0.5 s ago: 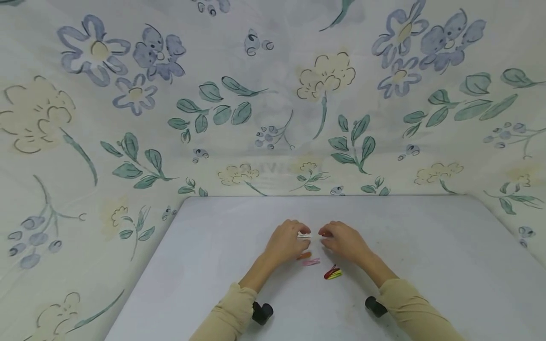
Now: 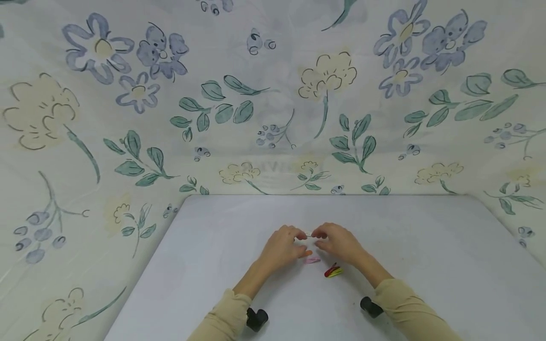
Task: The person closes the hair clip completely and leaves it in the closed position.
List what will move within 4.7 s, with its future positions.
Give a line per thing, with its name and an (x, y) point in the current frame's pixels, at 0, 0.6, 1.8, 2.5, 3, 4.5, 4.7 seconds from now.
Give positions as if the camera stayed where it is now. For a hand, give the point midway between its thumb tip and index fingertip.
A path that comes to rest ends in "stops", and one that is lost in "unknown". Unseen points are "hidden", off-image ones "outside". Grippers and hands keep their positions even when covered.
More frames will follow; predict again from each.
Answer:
orange snap hair clip: (307, 253) (305, 253) (304, 253) (304, 251) (305, 249) (307, 236) (308, 234)
right hand: (299, 240) (293, 252) (293, 253) (294, 251) (295, 250) (295, 239) (298, 234)

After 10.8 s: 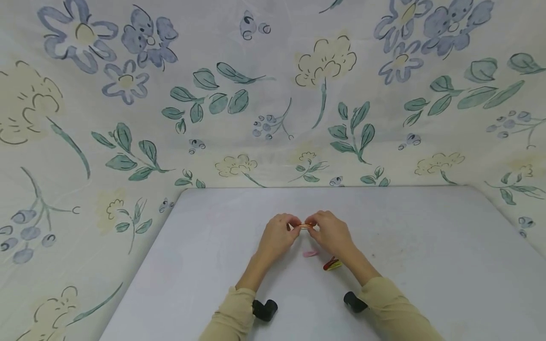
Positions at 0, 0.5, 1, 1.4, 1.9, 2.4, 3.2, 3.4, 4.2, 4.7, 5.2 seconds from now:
left hand: (286, 225) (285, 229) (287, 232) (285, 232) (286, 231) (286, 231) (285, 237) (286, 241) (292, 251) stops
right hand: (293, 227) (292, 230) (293, 233) (292, 233) (292, 233) (292, 233) (301, 234) (302, 238) (302, 251) (301, 254) (302, 255)

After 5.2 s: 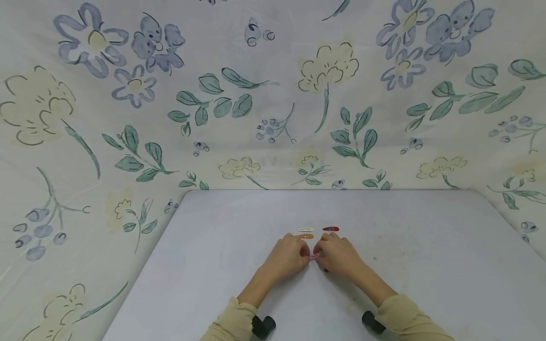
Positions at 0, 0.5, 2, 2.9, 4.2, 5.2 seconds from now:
pink snap hair clip: (313, 256) (311, 256) (313, 248) (316, 234) (316, 225) (316, 224)
left hand: (294, 256) (293, 256) (295, 248) (298, 234) (298, 225) (297, 225)
right hand: (303, 257) (302, 255) (302, 248) (305, 234) (307, 225) (305, 224)

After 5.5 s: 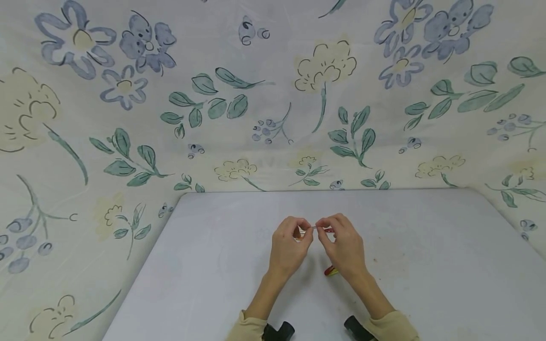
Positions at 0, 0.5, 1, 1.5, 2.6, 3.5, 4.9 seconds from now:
pink snap hair clip: (315, 226) (314, 227) (314, 228) (313, 228) (315, 227) (321, 222) (329, 231)
left hand: (296, 228) (296, 228) (295, 228) (295, 229) (298, 230) (303, 221) (310, 230)
right hand: (304, 227) (304, 227) (304, 228) (303, 228) (304, 229) (311, 223) (318, 231)

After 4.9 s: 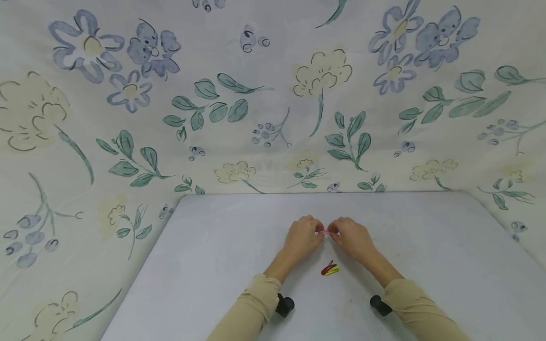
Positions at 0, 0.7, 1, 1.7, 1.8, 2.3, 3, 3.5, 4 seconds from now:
left hand: (308, 231) (310, 235) (309, 236) (309, 235) (309, 235) (308, 236) (307, 241) (312, 254) (310, 266)
right hand: (315, 232) (318, 236) (318, 236) (318, 237) (318, 237) (318, 238) (323, 241) (319, 252) (318, 264)

